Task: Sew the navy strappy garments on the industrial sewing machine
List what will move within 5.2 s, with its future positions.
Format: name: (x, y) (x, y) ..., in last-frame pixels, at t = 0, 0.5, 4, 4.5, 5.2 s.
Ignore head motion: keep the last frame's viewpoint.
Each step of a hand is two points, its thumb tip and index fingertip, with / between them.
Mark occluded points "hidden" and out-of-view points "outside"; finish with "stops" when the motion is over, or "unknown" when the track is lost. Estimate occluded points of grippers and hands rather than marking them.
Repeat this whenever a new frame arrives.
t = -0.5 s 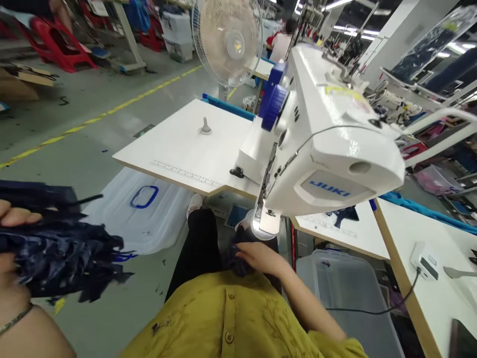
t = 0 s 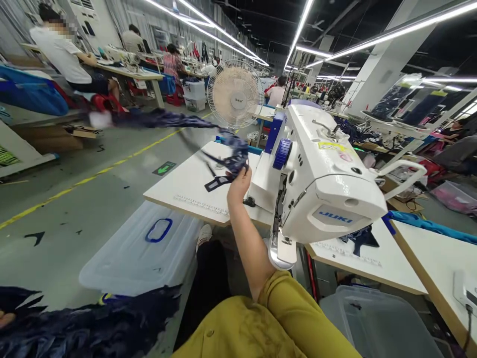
bunch of navy strappy garments: hidden (166, 280) (223, 192) stops
single navy strappy garment: (224, 149) (234, 182) hidden hidden hidden
bundle of navy patterned garments: hidden hidden (405, 194) (320, 332) (209, 296)
right hand: (239, 171)/(236, 161) (234, 192)/(242, 185) (425, 196)/(428, 189) (337, 317)/(326, 296) (219, 292)/(218, 277)

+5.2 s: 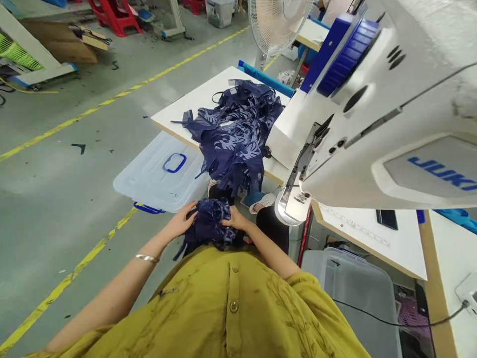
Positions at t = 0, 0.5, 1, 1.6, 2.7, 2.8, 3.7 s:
bundle of navy patterned garments: (210, 225) (224, 226) (217, 226) (226, 227) (229, 225) (226, 223) (224, 208)
left hand: (201, 210)/(199, 201) (216, 226)/(219, 210) (208, 220)/(210, 220) (221, 208)/(221, 201) (233, 219)/(232, 202) (229, 232)/(233, 205) (220, 206)/(228, 194)
right hand: (219, 223)/(220, 212) (238, 220)/(237, 213) unknown

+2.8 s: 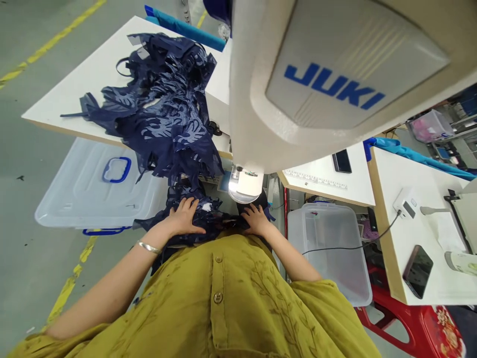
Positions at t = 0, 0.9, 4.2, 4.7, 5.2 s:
bundle of navy patterned garments: (198, 219) (187, 205) (203, 215) (168, 229) (153, 232)
brown cardboard strip: (222, 223) (222, 223) hidden hidden (198, 245)
left hand: (202, 227)/(200, 199) (182, 205)/(188, 189) (193, 203)/(196, 204) (163, 230)/(159, 226) unknown
right hand: (244, 233)/(240, 214) (251, 202)/(247, 197) unknown

